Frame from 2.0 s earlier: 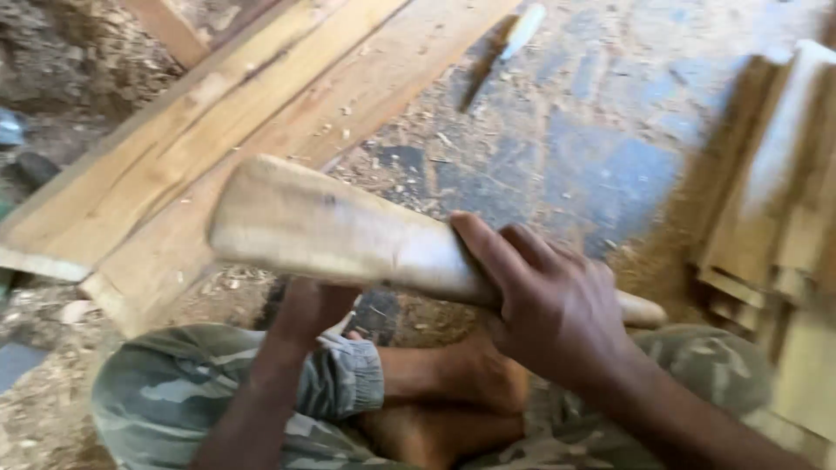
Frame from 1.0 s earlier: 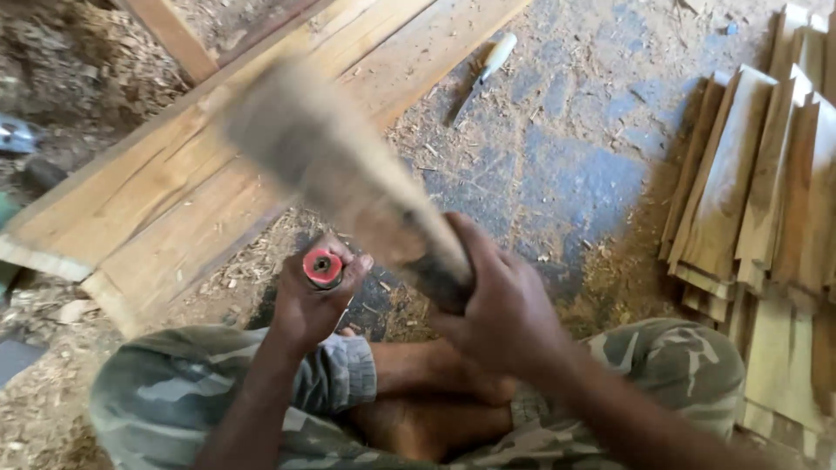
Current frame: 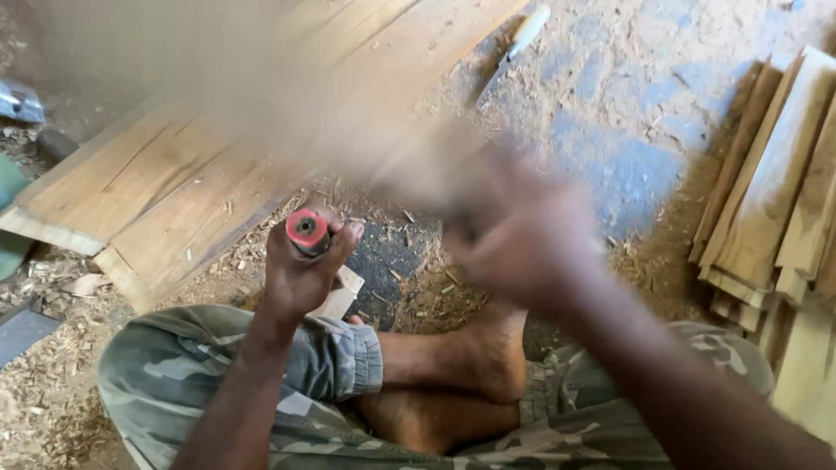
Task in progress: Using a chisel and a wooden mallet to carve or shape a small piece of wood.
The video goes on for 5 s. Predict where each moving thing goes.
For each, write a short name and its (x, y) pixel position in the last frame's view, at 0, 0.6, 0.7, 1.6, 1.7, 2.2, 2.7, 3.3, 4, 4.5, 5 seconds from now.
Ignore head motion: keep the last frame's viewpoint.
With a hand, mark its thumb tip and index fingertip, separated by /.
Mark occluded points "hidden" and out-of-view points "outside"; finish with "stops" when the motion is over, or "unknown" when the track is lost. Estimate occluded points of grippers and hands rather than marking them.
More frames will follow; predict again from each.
wooden club mallet: (379, 144) (363, 222) (350, 216) (430, 215) (431, 213) (437, 208) (519, 146) (582, 87) (417, 155) (459, 162) (468, 169)
chisel with red and green handle: (308, 232) (309, 258) (309, 261) (278, 219) (287, 221) (293, 221) (295, 229) (290, 232) (286, 230) stops
left hand: (356, 232)/(338, 234) (353, 241)/(336, 246) (352, 242)/(335, 247) (328, 212)/(310, 224) (335, 216)/(314, 227) (339, 219)/(317, 233) (342, 225)/(320, 236) (336, 234)/(315, 241) (328, 235)/(311, 242) (321, 228)/(300, 237) (321, 230)/(301, 238)
right hand: (475, 219)/(470, 207) (436, 238)/(418, 183) (443, 252)/(421, 178) (460, 301)/(479, 208) (459, 302)/(480, 209) (457, 304)/(484, 213) (451, 227)/(485, 160) (402, 225)/(384, 158) (377, 254)/(384, 165) (430, 267)/(476, 165) (442, 278)/(482, 192)

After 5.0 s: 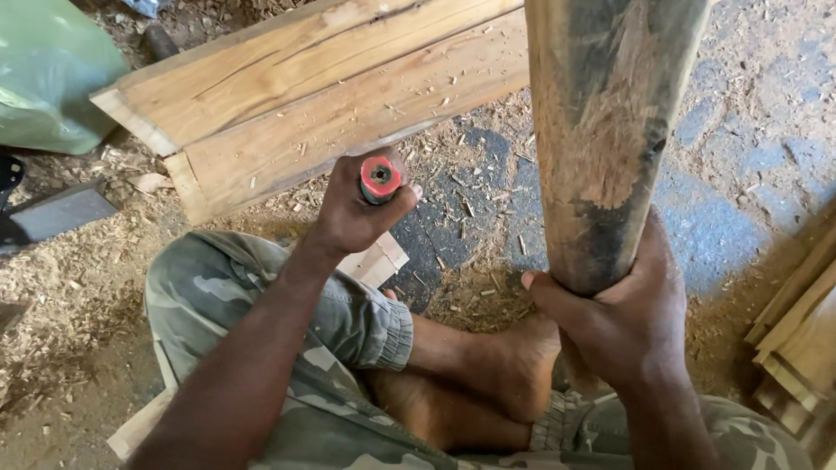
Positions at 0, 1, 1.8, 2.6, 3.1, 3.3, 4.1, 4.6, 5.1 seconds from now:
wooden club mallet: (601, 176) (428, 129) (666, 104) (734, 126) (678, 163) (685, 183) (408, 65) (397, 185) (514, 186)
chisel with red and green handle: (379, 179) (360, 174) (356, 173) (304, 177) (348, 181) (345, 184) (290, 203) (319, 187) (351, 169)
left hand: (413, 194)/(391, 196) (398, 189)/(386, 186) (395, 196)/(380, 193) (352, 177)/(335, 170) (383, 193)/(369, 193) (379, 195)/(364, 195) (345, 197)/(335, 161) (354, 210)/(354, 198) (395, 177)/(375, 187)
right hand: (533, 279)/(602, 205) (488, 189)/(529, 86) (501, 169)/(529, 100) (626, 174)/(632, 185) (602, 218)/(612, 208) (613, 215)/(619, 198) (356, 189)/outside (450, 178)/(418, 122) (508, 277)/(557, 182)

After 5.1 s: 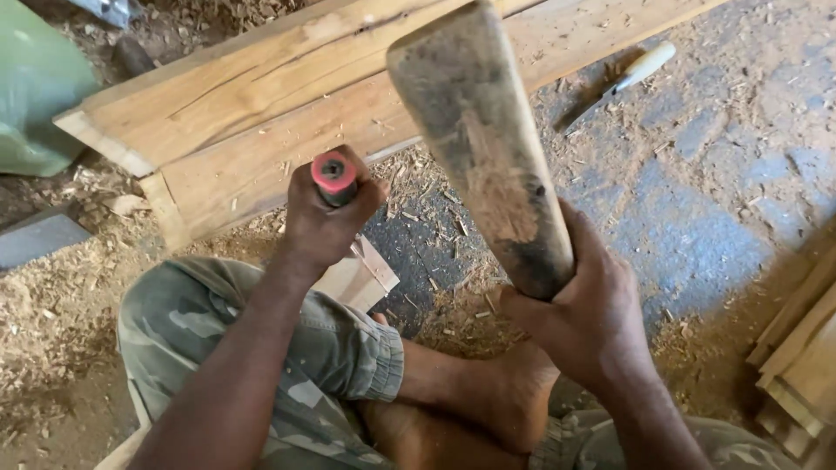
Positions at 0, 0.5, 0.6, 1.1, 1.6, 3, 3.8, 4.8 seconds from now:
wooden club mallet: (507, 196) (576, 156) (615, 127) (683, 118) (670, 135) (712, 281) (567, 251) (562, 248)
chisel with red and green handle: (334, 179) (343, 194) (329, 197) (334, 196) (324, 184) (454, 183) (451, 211) (420, 194)
left hand: (382, 186)/(361, 197) (380, 206)/(355, 213) (368, 207)/(347, 216) (372, 208)/(357, 211) (365, 197)/(352, 199) (471, 198)/(465, 192) (470, 231)/(468, 214) (441, 210)/(433, 203)
right hand: (502, 293)/(554, 190) (507, 263)/(574, 177) (505, 232)/(594, 146) outside (471, 171)/(511, 61) (696, 268)/(701, 250) (580, 315)/(597, 263) (563, 334)/(602, 260)

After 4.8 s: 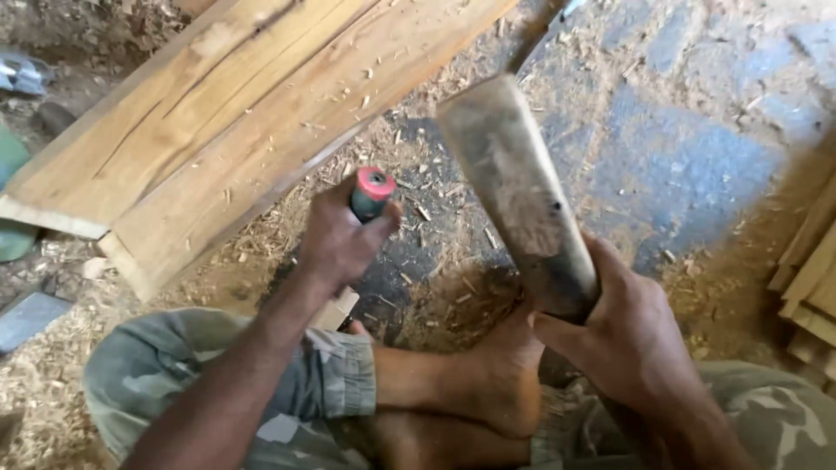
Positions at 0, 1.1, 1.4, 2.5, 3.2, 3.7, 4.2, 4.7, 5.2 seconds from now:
wooden club mallet: (533, 228) (635, 177) (663, 101) (514, 263) (651, 271) (372, 284) (495, 296) (636, 339) (486, 261)
chisel with red and green handle: (370, 197) (347, 165) (365, 163) (247, 192) (289, 303) (305, 276) (267, 279) (267, 288) (254, 259)
left hand: (395, 210)/(388, 203) (372, 183)/(364, 173) (383, 178)/(378, 150) (300, 186)/(285, 202) (339, 296)/(318, 306) (342, 268)/(331, 265) (320, 271)/(306, 286) (317, 278)/(302, 290) (311, 239)/(296, 249)
right hand: (545, 327)/(582, 233) (597, 289)/(613, 224) (500, 228)/(506, 183) (512, 367)/(542, 301) (554, 389)/(579, 322) (446, 384)/(467, 273) (502, 434)/(557, 326) (425, 347)/(452, 240) (461, 392)/(491, 309)

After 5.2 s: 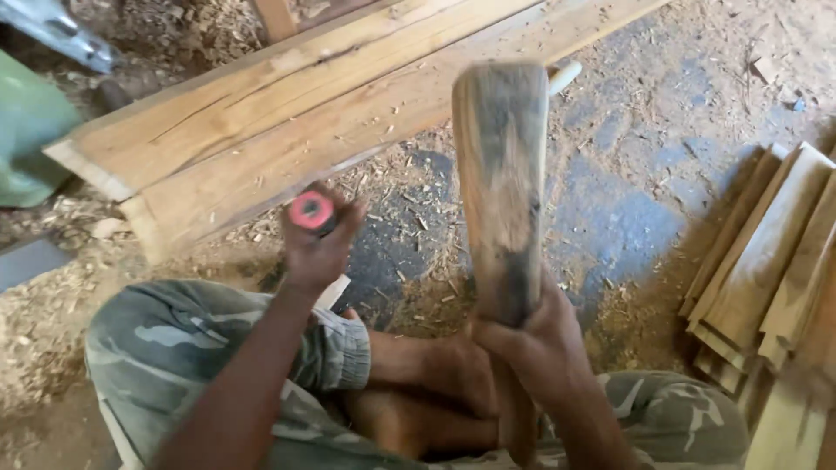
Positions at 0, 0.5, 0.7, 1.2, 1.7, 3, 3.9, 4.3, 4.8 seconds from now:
wooden club mallet: (503, 228) (541, 248) (553, 233) (376, 184) (517, 167) (518, 167) (493, 246) (482, 239) (477, 251)
chisel with red and green handle: (312, 214) (305, 214) (309, 218) (309, 214) (295, 207) (370, 178) (281, 215) (434, 213) (506, 244)
short pale wooden board with tenon: (332, 292) (332, 292) (332, 292) (332, 292) (332, 292) (332, 292) (332, 292) (332, 292) (350, 265)
left hand: (361, 207)/(346, 214) (349, 213)/(330, 225) (348, 221)/(327, 232) (346, 217)/(328, 230) (333, 212)/(313, 219) (387, 192)/(379, 191) (322, 191)/(304, 210) (425, 221)/(420, 202) (364, 285)/(318, 217)
right hand: (476, 325)/(499, 273) (504, 349)/(517, 310) (504, 337)/(511, 296) (441, 267)/(446, 206) (462, 256)/(500, 200) (493, 223)/(538, 175) (494, 307)/(523, 264) (455, 284)/(463, 258) (498, 288)/(499, 297)

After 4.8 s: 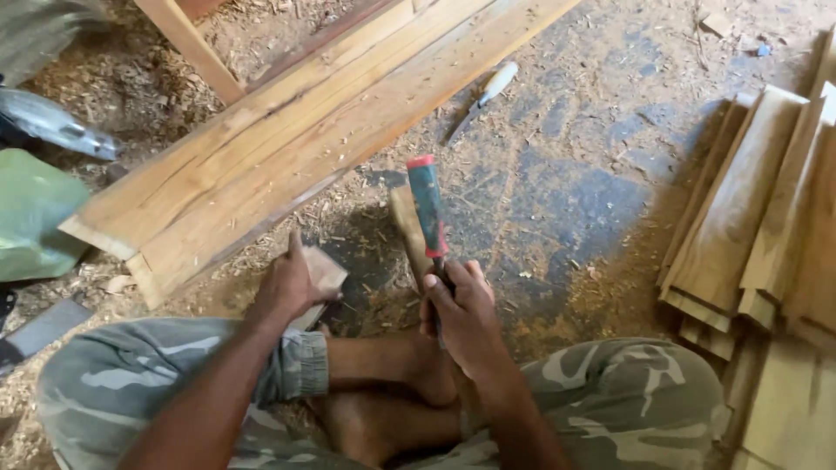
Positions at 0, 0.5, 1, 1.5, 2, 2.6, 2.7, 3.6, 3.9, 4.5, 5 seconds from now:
wooden club mallet: (410, 242) (410, 242) (410, 242) (410, 242) (414, 229) (202, 107) (202, 207) (285, 205) (434, 205) (416, 207) (429, 186)
chisel with red and green handle: (431, 232) (447, 230) (448, 225) (274, 232) (214, 235) (277, 242) (275, 239) (256, 207) (248, 195) (195, 208) (211, 209)
short pale wooden board with tenon: (317, 281) (325, 264) (308, 284) (318, 274) (328, 265) stops
left hand: (337, 298)/(288, 241) (327, 291)/(294, 250) (354, 247)/(342, 226) (265, 213)/(290, 211) (234, 215)/(231, 221) (308, 210)/(299, 216) (315, 221)/(317, 207) (304, 185)/(293, 192) (270, 162)/(257, 171) (237, 180)/(223, 192) (243, 196)/(234, 196)
right hand: (430, 276)/(433, 285) (430, 281)/(434, 278) (438, 286)/(438, 267) (328, 308)/(341, 285) (421, 280)/(453, 222) (266, 178)/(276, 24) (316, 188)/(254, 101) (379, 204)/(319, 133) (431, 260)/(472, 209) (384, 253)/(396, 237) (429, 221)/(447, 203)

